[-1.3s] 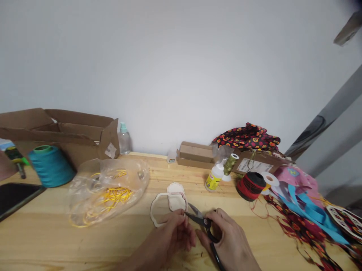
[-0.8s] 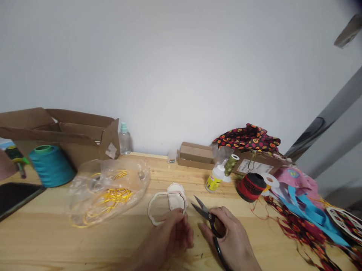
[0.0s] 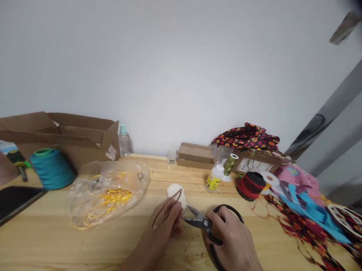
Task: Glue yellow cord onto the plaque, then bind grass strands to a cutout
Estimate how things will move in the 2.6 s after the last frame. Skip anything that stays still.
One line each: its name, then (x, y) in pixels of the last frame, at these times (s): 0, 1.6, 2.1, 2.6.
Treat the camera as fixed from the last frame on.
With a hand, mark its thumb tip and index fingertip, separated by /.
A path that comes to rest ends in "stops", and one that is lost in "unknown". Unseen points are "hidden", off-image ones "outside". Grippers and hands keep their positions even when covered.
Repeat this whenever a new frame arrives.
black-handled scissors: (208, 225) (206, 201) (216, 202) (212, 202)
pale wooden frame cutout: (167, 209) (185, 204) stops
right hand: (211, 227)/(206, 218) (202, 198)/(200, 189) (213, 203)/(210, 195) (214, 207)/(207, 192)

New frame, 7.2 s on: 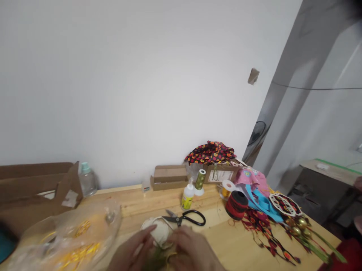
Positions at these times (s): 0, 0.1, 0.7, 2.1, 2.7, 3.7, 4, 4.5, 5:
bundle of green grass strands: (157, 258) (152, 265) (172, 245) (170, 242) (171, 249) (192, 243) (180, 229) (155, 245) (162, 260)
short yellow cord tie: (170, 258) (169, 265) (170, 248) (158, 242) (162, 246) hidden hidden hidden hidden
left hand: (149, 240)/(154, 229) (146, 237)/(150, 226) (159, 268)/(166, 251) (165, 241)/(165, 233) (165, 240)/(166, 248) (175, 187)/(174, 188) (180, 237)/(183, 250) (156, 234)/(159, 230) (163, 246)/(160, 266)
right hand: (177, 254)/(168, 242) (181, 240)/(174, 232) (190, 216)/(194, 214) (174, 240)/(170, 247) (169, 261)/(165, 234) (194, 231)/(195, 241) (183, 220)/(188, 230) (166, 256)/(157, 252) (158, 244)/(163, 256)

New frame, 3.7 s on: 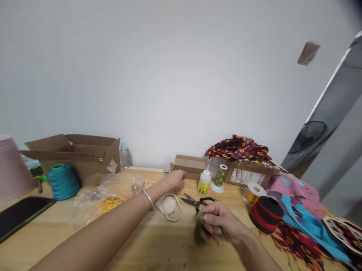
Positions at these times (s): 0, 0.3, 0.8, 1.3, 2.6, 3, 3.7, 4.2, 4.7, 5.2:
bundle of green grass strands: (202, 228) (192, 213) (166, 218) (171, 233) (159, 255) (160, 245) (160, 247) stops
left hand: (192, 173)/(191, 175) (191, 219)/(192, 233) (168, 208)/(172, 207) (173, 220)/(168, 237) (171, 215)/(174, 220) (164, 209)/(171, 207) (171, 219)/(174, 215) (170, 218)/(169, 223) (167, 211)/(173, 217) (165, 210)/(169, 204)
right hand: (205, 217)/(206, 228) (196, 205)/(200, 216) (175, 230)/(168, 225) (169, 218)/(173, 230) (183, 191)/(173, 197) (168, 218)/(168, 219) (171, 214)/(169, 215) (174, 208)/(173, 210) (174, 205)/(173, 211) (178, 205)/(178, 213)

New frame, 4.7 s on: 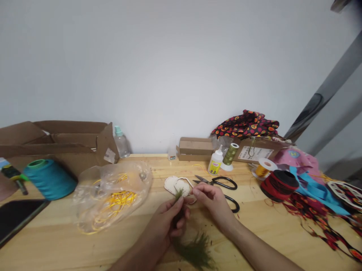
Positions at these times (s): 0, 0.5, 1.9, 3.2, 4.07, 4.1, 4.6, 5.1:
bundle of green grass strands: (182, 236) (181, 234) (184, 227) (188, 213) (190, 214) (190, 214) (191, 217) (187, 220)
left hand: (187, 198)/(192, 202) (182, 196)/(184, 189) (179, 212)/(180, 181) (175, 189)/(180, 181) (186, 200)/(192, 196) (186, 200)/(190, 195) (181, 200)/(182, 192) (188, 204)/(186, 195)
right hand: (193, 191)/(192, 197) (196, 190)/(197, 197) (183, 210)/(183, 211) (189, 209)/(189, 222) (191, 216)/(191, 230) (191, 217)/(191, 231) (212, 246)/(206, 259) (194, 206)/(179, 200)

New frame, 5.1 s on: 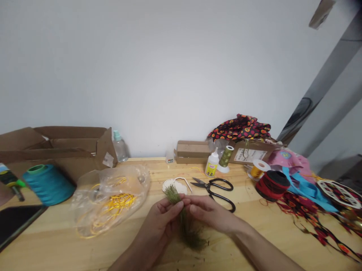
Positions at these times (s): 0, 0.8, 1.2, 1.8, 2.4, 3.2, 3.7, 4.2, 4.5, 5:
bundle of green grass strands: (184, 221) (195, 206) (237, 184) (196, 218) (193, 224) (191, 219) (190, 219) (191, 217) (192, 217) (194, 207)
left hand: (185, 205)/(183, 197) (171, 194)/(170, 186) (181, 198)/(183, 202) (189, 207)/(195, 212) (192, 208)/(185, 227) (188, 207)/(191, 203) (187, 206)/(188, 201) (185, 204)/(187, 199) (187, 205)/(190, 203) (184, 202)/(185, 200)
right hand: (191, 206)/(177, 201) (199, 207)/(195, 222) (232, 179)/(229, 187) (200, 218)/(198, 233) (190, 223)/(185, 221) (185, 213)/(189, 217) (184, 212)/(186, 212) (188, 206)/(188, 209) (187, 207)/(186, 209) (192, 196)/(191, 200)

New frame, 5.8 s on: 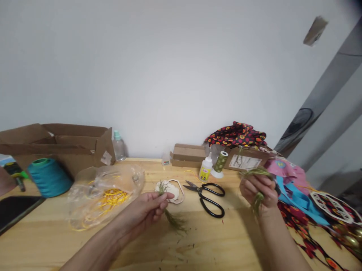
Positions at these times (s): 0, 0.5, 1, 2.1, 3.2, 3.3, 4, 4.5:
bundle of green grass strands: (259, 185) (272, 186) (180, 202) (165, 225) (171, 214) (173, 212) (173, 216) (175, 212)
thin bunch of green grass strands: (169, 212) (239, 202) stops
left hand: (170, 194)/(174, 197) (233, 177)/(233, 180) (185, 214)/(194, 224) (173, 205)/(173, 209) (182, 207)/(176, 218) (183, 206)/(176, 219) (182, 209)/(182, 219) (181, 207)/(179, 219)
right hand: (271, 179)/(267, 188) (283, 179)/(275, 187) (180, 207)/(184, 219) (180, 248)/(174, 246) (181, 194)/(173, 205) (185, 189)/(174, 203) (188, 188)/(177, 197) (184, 191)/(178, 195)

